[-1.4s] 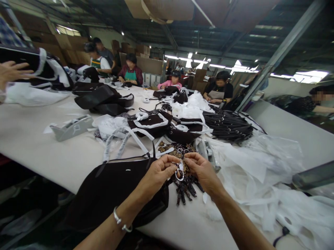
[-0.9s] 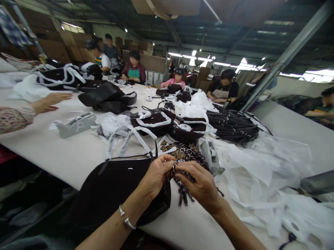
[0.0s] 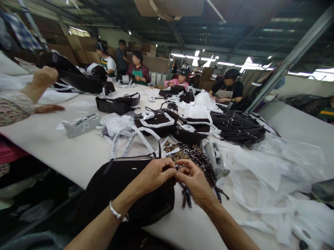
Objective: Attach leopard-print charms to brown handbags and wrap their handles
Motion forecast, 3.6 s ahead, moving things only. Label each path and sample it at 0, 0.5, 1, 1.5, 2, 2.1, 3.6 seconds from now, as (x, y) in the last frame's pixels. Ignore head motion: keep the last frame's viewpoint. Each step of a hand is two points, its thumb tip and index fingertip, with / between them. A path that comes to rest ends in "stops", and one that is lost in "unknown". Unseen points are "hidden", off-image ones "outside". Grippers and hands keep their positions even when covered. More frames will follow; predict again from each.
leopard-print charm with metal ring: (171, 181) (167, 180) (166, 179) (160, 163) (159, 164) (158, 164) (151, 173)
left hand: (176, 169)/(174, 174) (173, 164)/(167, 169) (148, 155)/(146, 159) (157, 153)/(155, 155) (155, 153)/(154, 152) (154, 154)/(153, 153) (154, 160)/(152, 168)
right hand: (175, 173)/(178, 165) (173, 166)/(174, 171) (163, 160)/(167, 168) (159, 151)/(164, 158) (159, 153)/(162, 159) (159, 153)/(162, 159) (148, 173)/(152, 162)

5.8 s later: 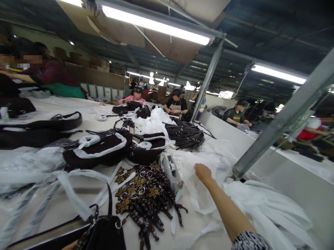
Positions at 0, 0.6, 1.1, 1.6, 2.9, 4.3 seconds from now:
leopard-print charm with metal ring: hidden outside (79, 232) hidden (66, 246) hidden
white wrapping paper sheet: (206, 174) outside outside outside outside outside
right hand: (196, 167)/(195, 167) outside/(142, 222) outside/(128, 237) (181, 244)/(177, 239) (179, 235)/(175, 228) (108, 205)/(110, 204)

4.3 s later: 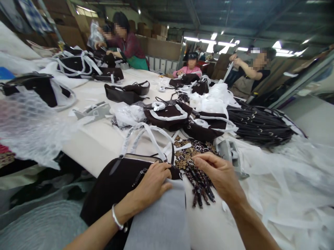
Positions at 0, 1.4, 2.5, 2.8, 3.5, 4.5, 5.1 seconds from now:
white wrapping paper sheet: (161, 221) (160, 209) (155, 214) (159, 209) stops
left hand: (172, 185)/(172, 180) (163, 165)/(164, 167) (161, 170)/(163, 163) (161, 171)/(159, 169) (160, 171)/(159, 169) (156, 170)/(161, 168) (156, 170)/(161, 168)
right hand: (195, 160)/(193, 160) (169, 163)/(169, 165) (169, 165)/(170, 169) (171, 171)/(171, 174) (170, 170)/(169, 173) (168, 168)/(167, 172) (169, 167)/(167, 171)

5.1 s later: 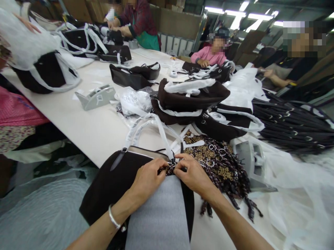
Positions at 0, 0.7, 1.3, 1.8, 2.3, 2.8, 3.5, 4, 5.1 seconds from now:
leopard-print charm with metal ring: (169, 169) (169, 171) (168, 171) (169, 170) (172, 166) (169, 157) (170, 164) (171, 162) (173, 162)
left hand: (163, 171)/(169, 169) (163, 173)/(167, 172) (165, 173)/(168, 172) (167, 165)/(165, 173) (169, 161)/(169, 165) (169, 150)/(165, 158) (172, 157)/(171, 159) (172, 159)/(171, 164) (175, 164)/(172, 168)
right hand: (177, 169)/(176, 173) (174, 170)/(173, 174) (173, 170)/(173, 173) (173, 169)/(173, 172) (180, 159)/(174, 154) (187, 155)/(185, 157) (172, 157)/(173, 157) (173, 159)/(172, 159) (175, 163)/(172, 167)

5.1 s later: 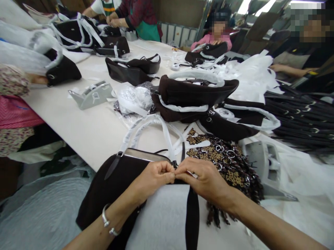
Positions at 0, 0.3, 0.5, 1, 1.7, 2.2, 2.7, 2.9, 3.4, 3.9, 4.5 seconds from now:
leopard-print charm with metal ring: (175, 171) (163, 164) (172, 170) (166, 183) (159, 178) (157, 179) (155, 195) (150, 200) hidden hidden (152, 210)
white wrapping paper sheet: (161, 219) (161, 219) (171, 219) (266, 249) outside (133, 213) (138, 216) (141, 211) (149, 217) (158, 202) (146, 216)
left hand: (177, 174)/(174, 177) (159, 162)/(160, 160) (172, 172)/(172, 166) (173, 201)/(165, 173) (165, 181)/(166, 166) (169, 180)/(165, 179) (158, 204)/(150, 171) (147, 185)/(142, 167) (152, 207)/(164, 190) (152, 215)/(164, 199) (163, 197)/(158, 194)
right hand: (177, 173)/(174, 177) (198, 168)/(198, 163) (180, 204)/(176, 193) (289, 221)/(264, 202) outside (173, 187)/(165, 186) (161, 181)/(161, 184) (161, 181)/(162, 178) (160, 186)/(163, 184) (163, 182)/(165, 184) (166, 207)/(165, 192)

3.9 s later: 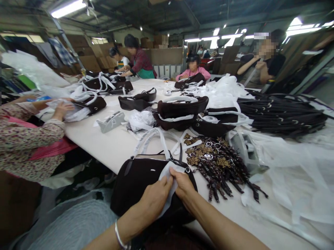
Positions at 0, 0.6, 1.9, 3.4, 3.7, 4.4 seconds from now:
leopard-print charm with metal ring: hidden (163, 183) hidden hidden (152, 198) hidden
white wrapping paper sheet: (168, 186) (159, 194) (156, 199) (162, 186) (154, 193) (155, 196)
left hand: (164, 189)/(171, 179) (170, 174)/(167, 176) (168, 179)/(167, 177) (170, 174)/(168, 178) (170, 173)/(168, 176) (169, 172)/(167, 176)
right hand: (169, 166)/(171, 168) (171, 174)/(170, 170) (167, 175)/(166, 170) (271, 165)/(270, 170) unknown

